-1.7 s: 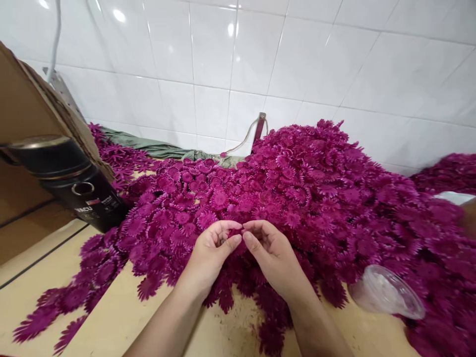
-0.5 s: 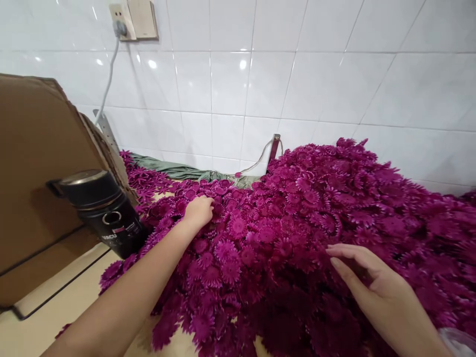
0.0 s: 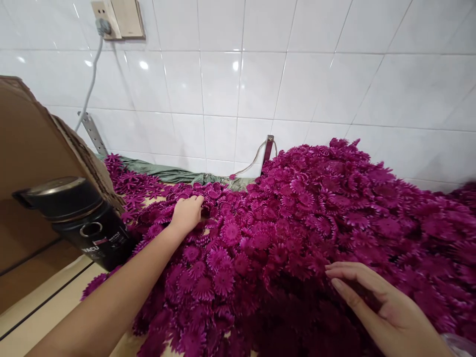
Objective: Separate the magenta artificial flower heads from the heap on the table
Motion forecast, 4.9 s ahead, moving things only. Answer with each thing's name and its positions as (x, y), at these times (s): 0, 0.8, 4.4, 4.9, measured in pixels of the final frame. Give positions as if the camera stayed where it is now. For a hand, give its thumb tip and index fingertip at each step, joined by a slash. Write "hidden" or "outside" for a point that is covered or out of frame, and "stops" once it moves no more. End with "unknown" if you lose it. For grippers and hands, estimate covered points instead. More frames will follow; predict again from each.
stack of magenta flower heads: (205, 210) (273, 293) hidden hidden
left hand: (200, 207)/(204, 204) (266, 274)/(267, 295) (271, 235)/(274, 223) unknown
right hand: (333, 281)/(327, 276) (268, 292)/(269, 305) (305, 289)/(280, 236) (313, 267)/(286, 227)

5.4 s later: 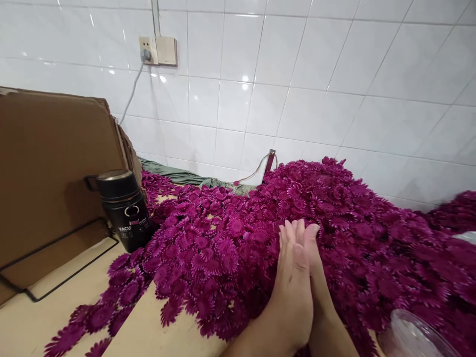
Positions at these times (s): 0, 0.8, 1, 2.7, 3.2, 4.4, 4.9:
left hand: (294, 234)/(299, 224) (261, 229)/(281, 221) (261, 224)/(285, 218) unknown
right hand: (307, 233)/(294, 211) (290, 232)/(280, 211) (285, 244)/(280, 212) unknown

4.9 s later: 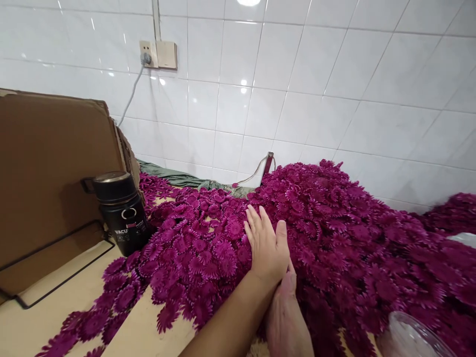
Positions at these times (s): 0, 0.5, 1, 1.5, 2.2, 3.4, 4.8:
stack of magenta flower heads: hidden (279, 261) (269, 259) (276, 263) (273, 268) (260, 260) (266, 264)
left hand: (282, 220)/(262, 206) (290, 267)/(287, 244) (264, 247)/(274, 247) (281, 269)/(274, 258) (279, 268)/(278, 274) (270, 259)/(262, 271) (270, 259)/(260, 274)
right hand: (298, 264)/(277, 236) (296, 258)/(281, 247) (267, 266)/(264, 255) (280, 266)/(279, 266) (285, 265)/(285, 265) (283, 237)/(283, 247) (290, 237)/(288, 243)

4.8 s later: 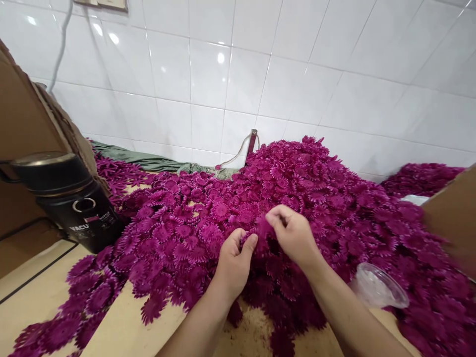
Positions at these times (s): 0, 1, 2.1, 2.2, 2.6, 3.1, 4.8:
stack of magenta flower heads: (254, 241) (255, 246) (253, 248) (247, 243) (256, 236) (258, 239) (287, 301)
left hand: (258, 235)/(249, 251) (259, 239)/(259, 242) (256, 232)/(244, 253) (251, 229)/(243, 250) (261, 234)/(254, 245) (260, 234)/(248, 250) (277, 273)/(270, 288)
right hand: (276, 212)/(275, 218) (294, 201)/(293, 194) (281, 213)/(280, 203) (260, 233)/(257, 230) (266, 220)/(263, 226) (285, 197)/(288, 188) (294, 199)/(293, 200)

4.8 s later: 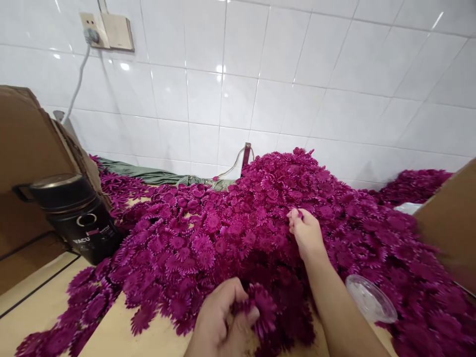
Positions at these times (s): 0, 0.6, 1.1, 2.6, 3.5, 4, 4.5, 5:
stack of magenta flower heads: (260, 307) (239, 264) (244, 308) (224, 259) (223, 257) (225, 264) (226, 267) (234, 263)
magenta flower head: hidden (244, 250) (295, 209) hidden hidden hidden hidden hidden
magenta flower head: hidden hidden hidden hidden hidden (241, 257) (270, 217) hidden
left hand: (251, 280)/(246, 295) (240, 255)/(226, 278) (240, 274)/(233, 293) (237, 257)/(237, 263) (230, 246)/(223, 264) (237, 256)/(236, 269) (233, 266)/(231, 265) (236, 261)/(231, 272)
right hand: (279, 209)/(280, 210) (244, 253)/(244, 260) (282, 203)/(283, 209) (230, 277)/(236, 282) (232, 264)/(229, 246) (234, 258)/(231, 258) (268, 218)/(275, 202) (247, 238)/(250, 249)

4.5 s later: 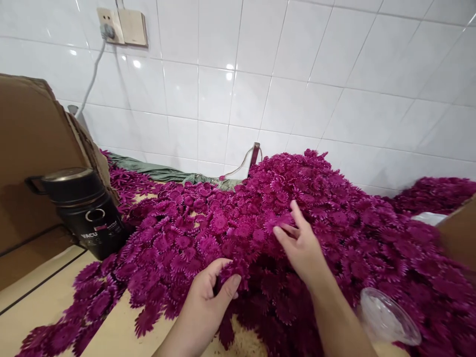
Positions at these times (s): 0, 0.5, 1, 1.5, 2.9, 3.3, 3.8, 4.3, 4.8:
stack of magenta flower heads: (235, 276) (243, 272) (238, 270) (242, 291) (222, 258) (249, 258) (248, 264) (193, 247) (238, 266)
left hand: (244, 276)/(240, 274) (247, 270)/(240, 281) (246, 263)/(234, 281) (242, 274)/(229, 300) (227, 254)/(230, 248) (244, 263)/(250, 253) (243, 260)/(242, 270) (195, 232)/(195, 237) (243, 262)/(232, 278)
right hand: (279, 225)/(287, 207) (257, 245)/(260, 257) (250, 257)/(248, 247) (283, 231)/(286, 245) (272, 250)/(267, 245) (253, 257)/(262, 278) (240, 272)/(253, 293) (270, 257)/(275, 256) (240, 277)/(238, 266)

